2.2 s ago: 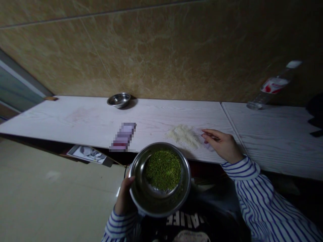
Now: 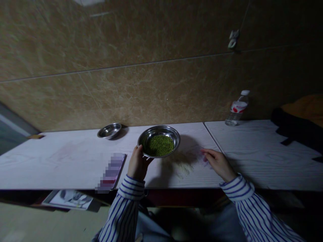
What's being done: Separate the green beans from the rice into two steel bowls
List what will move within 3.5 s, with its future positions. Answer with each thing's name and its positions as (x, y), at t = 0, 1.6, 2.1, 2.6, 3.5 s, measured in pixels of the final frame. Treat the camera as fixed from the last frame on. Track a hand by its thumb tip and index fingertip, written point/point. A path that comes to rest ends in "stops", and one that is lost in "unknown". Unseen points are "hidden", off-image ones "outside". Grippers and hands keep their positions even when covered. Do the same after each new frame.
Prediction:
wide steel bowl of green beans: (159, 142) (197, 127) stops
clear plastic scraper: (203, 157) hidden hidden (219, 125) (202, 131)
right hand: (204, 153)/(198, 151) (209, 127)/(210, 126) unknown

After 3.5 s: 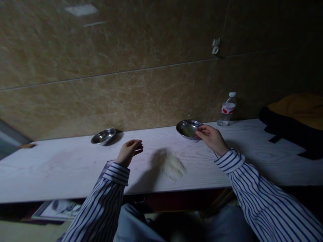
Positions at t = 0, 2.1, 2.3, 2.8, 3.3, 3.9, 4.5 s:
small steel bowl: (103, 137) (104, 136) (103, 134) (102, 126) (133, 136) (156, 159) (142, 181)
clear plastic scraper: (192, 132) (143, 138) (145, 137) (163, 138) (172, 132) (176, 153) (175, 157)
left hand: (143, 140)/(141, 142) (97, 138)/(99, 140) unknown
right hand: (193, 131)/(197, 130) (144, 138)/(146, 137) (146, 136)/(149, 135) (163, 135)/(166, 135) (172, 132)/(177, 131) (177, 151)/(182, 148) (177, 157)/(181, 156)

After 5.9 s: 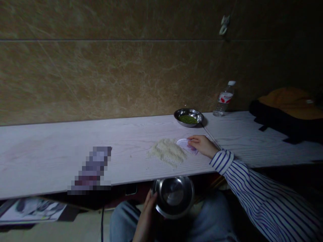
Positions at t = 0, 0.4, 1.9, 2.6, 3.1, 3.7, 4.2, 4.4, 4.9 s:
clear plastic scraper: (186, 145) (181, 129) (192, 147) (184, 163) (181, 170) (187, 137) (183, 148) (184, 141) (180, 157)
left hand: (155, 191)/(156, 183) (154, 193)/(156, 186) (163, 190)/(161, 180) (160, 191)/(156, 181) (161, 190)/(158, 179) (155, 193)/(153, 182) (155, 191)/(155, 181) stops
right hand: (187, 142)/(186, 140) (181, 129)/(178, 126) (195, 144)/(192, 143) (186, 163)/(181, 161) (185, 170)/(180, 168) (189, 135)/(187, 134) (183, 145)/(181, 143) (187, 139)/(185, 138) (181, 155)/(177, 154)

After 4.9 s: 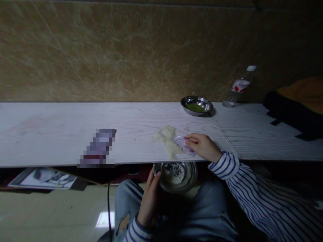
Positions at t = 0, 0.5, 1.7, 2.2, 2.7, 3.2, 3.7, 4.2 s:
small steel bowl: (175, 175) (174, 175) (171, 176) (164, 177) (162, 175) (163, 175) (166, 174) (168, 176)
clear plastic scraper: (184, 144) (180, 152) (167, 131) (155, 118) (149, 133) (150, 147) (152, 159) (153, 159)
pile of white rice: (169, 140) (167, 141) (164, 137) (164, 137) (164, 139) (162, 149) (164, 157) (166, 157)
left hand: (159, 172)/(157, 162) (158, 172)/(157, 163) (154, 171)/(153, 164) (148, 174)/(148, 166) (144, 174)/(144, 166) (145, 172)/(146, 164) (149, 172)/(149, 163) (151, 173)/(150, 164)
right hand: (185, 142)/(182, 141) (183, 150)/(179, 148) (169, 129)/(166, 127) (155, 117)/(154, 117) (148, 130)/(146, 130) (150, 143)/(147, 144) (152, 153)/(150, 155) (154, 154)/(152, 154)

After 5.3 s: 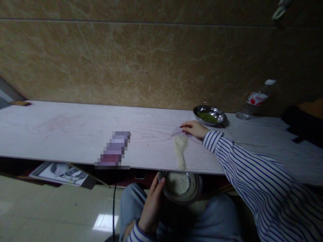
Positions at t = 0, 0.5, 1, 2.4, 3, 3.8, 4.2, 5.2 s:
clear plastic scraper: (180, 132) (181, 141) (186, 140) (192, 155) (192, 163) (190, 140) (186, 151) (191, 156)
pile of white rice: (180, 146) (181, 150) (181, 153) (181, 159) (179, 160) (177, 158) (177, 158) (173, 157)
left hand: (163, 179)/(162, 170) (163, 178)/(161, 169) (166, 177)/(164, 168) (169, 177)/(165, 168) (171, 177)/(167, 168) (168, 177)/(165, 168) (166, 175)/(163, 167) (169, 176)/(164, 166)
right hand: (181, 129)/(178, 129) (182, 137)/(177, 136) (188, 136)/(184, 134) (194, 153)/(192, 151) (196, 163)/(193, 160) (191, 138)/(190, 136) (187, 149)/(186, 148) (196, 156)/(193, 154)

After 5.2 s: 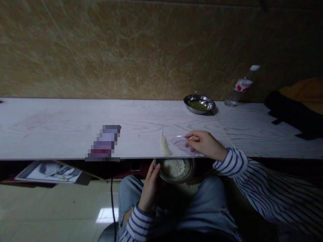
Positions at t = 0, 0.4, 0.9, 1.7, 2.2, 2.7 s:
clear plastic scraper: (182, 143) (166, 119) (162, 130) (165, 147) (166, 151) (180, 139)
pile of white rice: (165, 146) (165, 146) (165, 146) (168, 157) (171, 169) (175, 169)
left hand: (161, 163)/(157, 155) (155, 166)/(153, 159) (155, 165)/(152, 159) (154, 165)/(152, 157) (154, 165)/(152, 157) (159, 166)/(158, 158)
right hand: (186, 142)/(183, 141) (168, 117)/(166, 116) (162, 127)/(159, 126) (164, 142)/(159, 142) (168, 143)/(162, 143) (182, 136)/(178, 135)

